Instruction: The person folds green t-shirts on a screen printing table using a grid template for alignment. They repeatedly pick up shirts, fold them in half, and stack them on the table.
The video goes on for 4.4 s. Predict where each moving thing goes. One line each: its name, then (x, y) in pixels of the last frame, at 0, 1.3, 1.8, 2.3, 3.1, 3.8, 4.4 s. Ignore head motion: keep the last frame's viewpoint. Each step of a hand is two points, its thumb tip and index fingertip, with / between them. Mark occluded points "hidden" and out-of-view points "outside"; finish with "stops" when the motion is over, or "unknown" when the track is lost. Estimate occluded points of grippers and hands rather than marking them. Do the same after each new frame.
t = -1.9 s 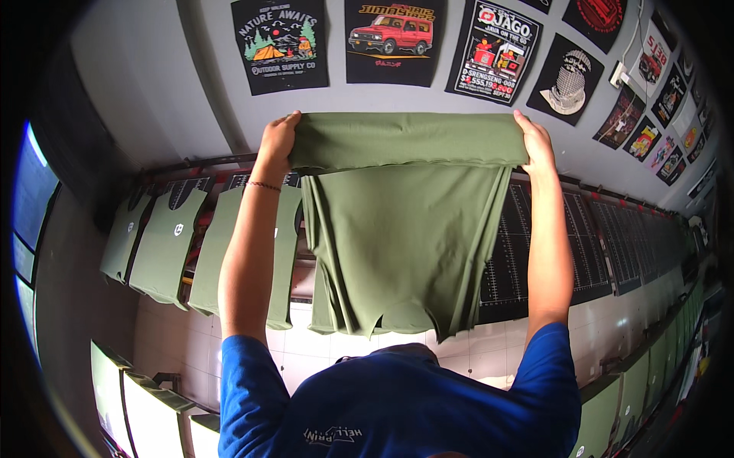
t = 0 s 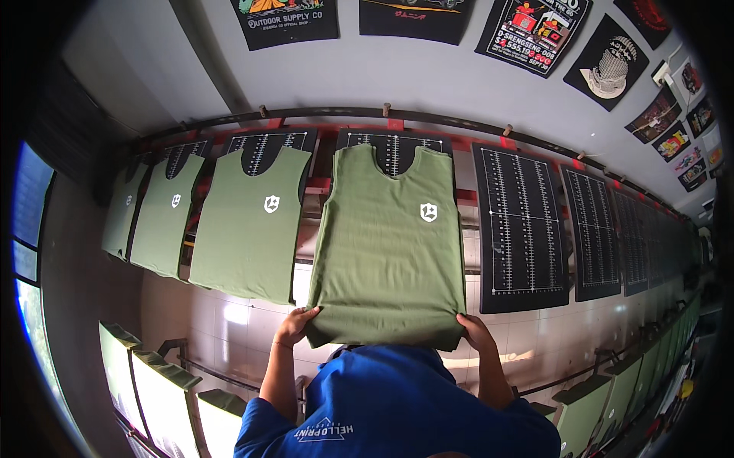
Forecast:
stack of green shirts: (388, 246) (183, 164) (147, 175) (235, 232) (246, 228) (198, 168) (83, 149)
left hand: (317, 307)/(322, 309) (103, 109)/(116, 111) (100, 164)/(112, 163) (193, 267)/(201, 267) (197, 278)/(206, 277) (149, 174)/(157, 180) (56, 148)/(63, 143)
right hand: (460, 315)/(451, 315) (336, 6)/(338, 20) (234, 94)/(249, 99) (299, 285)/(302, 283) (303, 289)/(311, 286) (289, 135)/(283, 143) (88, 86)/(103, 78)

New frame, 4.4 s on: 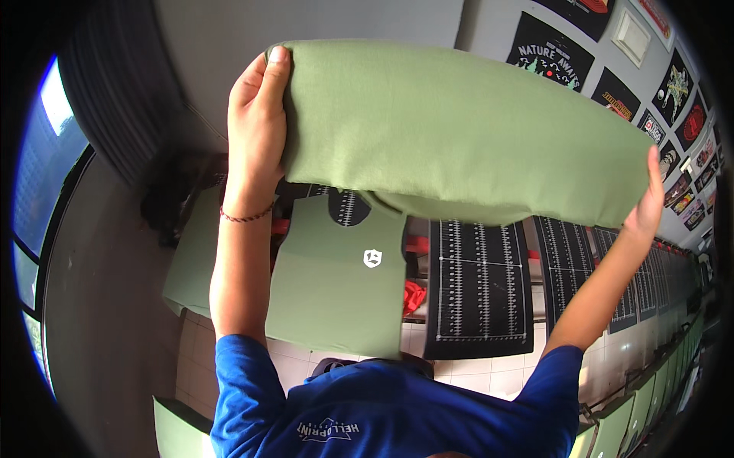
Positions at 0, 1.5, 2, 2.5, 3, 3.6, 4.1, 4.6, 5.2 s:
stack of green shirts: (459, 137) (329, 291) (336, 278) (326, 274) (258, 127) (160, 201) (147, 217) (203, 258) (219, 257)
left hand: (283, 50)/(310, 60) (258, 332)/(260, 340) (266, 331)/(273, 329) (253, 309)/(258, 313) (174, 115)/(186, 122) (118, 143)/(125, 146) (114, 208)/(122, 209) (160, 287)/(166, 290) (168, 294)/(176, 293)
right hand: (651, 150)/(630, 136) (405, 359)/(401, 353) (405, 339)/(405, 336) (407, 329)/(400, 330) (468, 84)/(442, 81) (226, 101)/(243, 113) (203, 205)/(223, 206) (242, 317)/(246, 314) (252, 329)/(266, 328)

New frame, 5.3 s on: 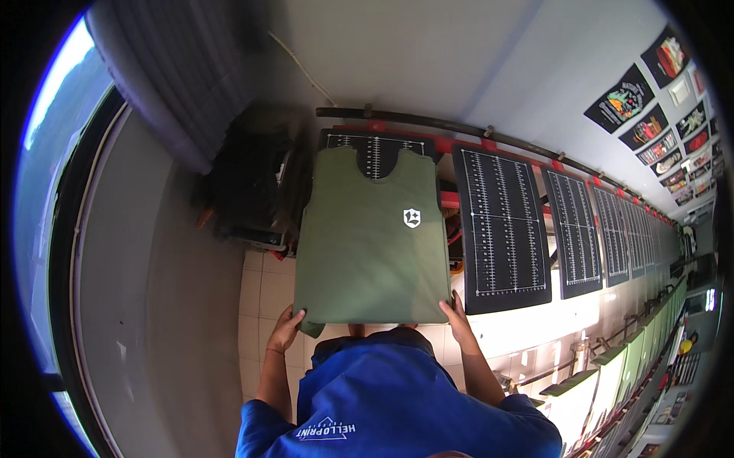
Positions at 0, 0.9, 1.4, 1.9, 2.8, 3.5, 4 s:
stack of green shirts: (373, 243) (407, 150) (592, 158) (653, 397) outside outside outside
left hand: (301, 310)/(304, 303) (262, 108)/(282, 111) outside (716, 245)/(708, 249) unknown
right hand: (444, 302)/(447, 292) (511, 133)/(487, 134) (687, 221)/(666, 201) unknown

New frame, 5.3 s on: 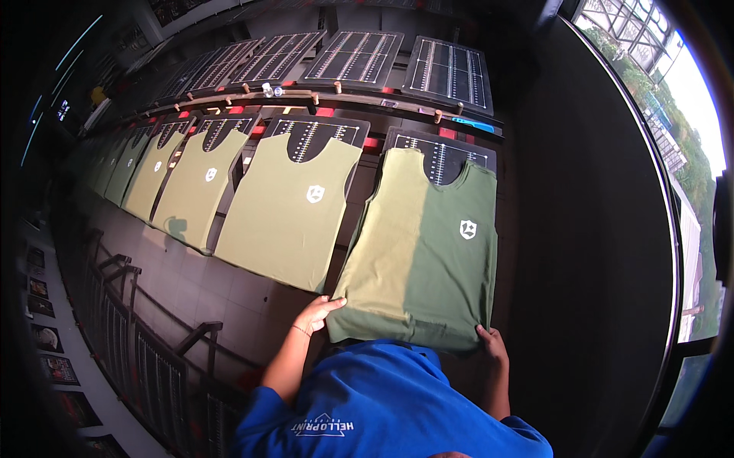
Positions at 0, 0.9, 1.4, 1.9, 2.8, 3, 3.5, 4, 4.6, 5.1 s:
stack of green shirts: (422, 254) (230, 83) (203, 139) (255, 208) (291, 216) (290, 223) (246, 95) (127, 110) (122, 127) (188, 187)
left hand: (343, 298)/(346, 297) (138, 65)/(151, 59) (144, 94)/(156, 93) (201, 227)/(201, 236) (226, 259)/(234, 259) (219, 258)/(225, 258) (187, 79)/(201, 78) (99, 98)/(109, 95) (106, 117)/(111, 118) (161, 217)/(165, 220)
right hand: (481, 324)/(474, 329) (561, 28)/(544, 25) (340, 45)/(348, 59) (337, 263)/(338, 260) (336, 281)/(340, 283) (325, 293)/(328, 301) (346, 62)/(344, 67) (171, 45)/(184, 36) (141, 90)/(147, 94) (207, 235)/(206, 238)

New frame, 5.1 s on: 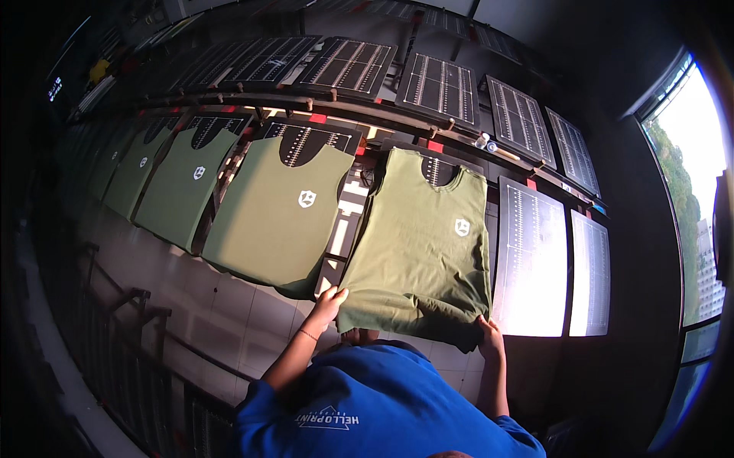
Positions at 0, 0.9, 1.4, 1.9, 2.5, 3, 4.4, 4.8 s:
stack of green shirts: (419, 252) (407, 259) (411, 257) (452, 142) (248, 179) (210, 116) (274, 212) (274, 221)
left hand: (344, 289)/(348, 293) (345, 304)/(348, 303) (344, 300)/(338, 305) (334, 110)/(332, 135) (154, 107)/(164, 122) (138, 88)/(151, 97) (209, 257)/(215, 249) (209, 270)/(216, 268)
right hand: (484, 315)/(482, 318) (464, 309)/(456, 312) (447, 260)/(435, 260) (601, 166)/(586, 155) (484, 129)/(475, 128) (388, 77)/(380, 85) (326, 280)/(351, 276) (317, 294)/(319, 303)

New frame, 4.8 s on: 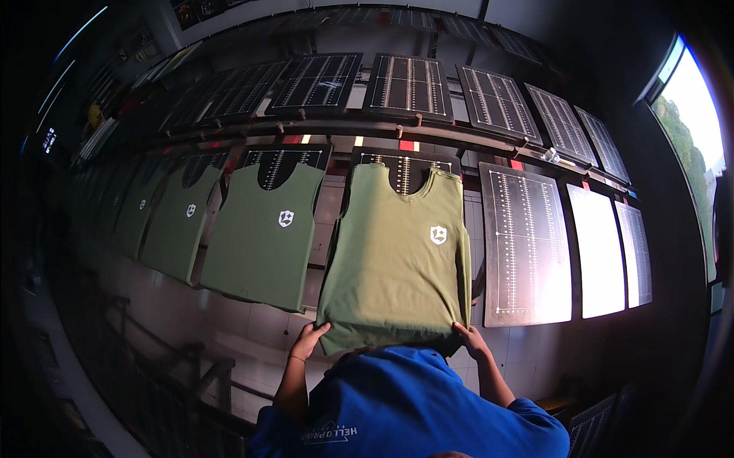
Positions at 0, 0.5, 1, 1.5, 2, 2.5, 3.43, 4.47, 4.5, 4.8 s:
stack of green shirts: (396, 261) (397, 254) (401, 252) (403, 250) (399, 248) (400, 244) (401, 244) (400, 238) stops
left hand: (328, 326)/(330, 321) (321, 330)/(316, 331) (340, 313)/(332, 324) (362, 218)/(359, 222) (362, 178)/(360, 169) (360, 174)/(355, 170) (353, 165)/(349, 167) (368, 176)/(367, 172) stops
right hand: (457, 324)/(453, 331) (459, 321)/(467, 314) (460, 256)/(468, 254) (457, 224)/(462, 222) (458, 190)/(461, 187) (460, 185)/(463, 187) (461, 179)/(465, 180) (462, 193)/(465, 190) stops

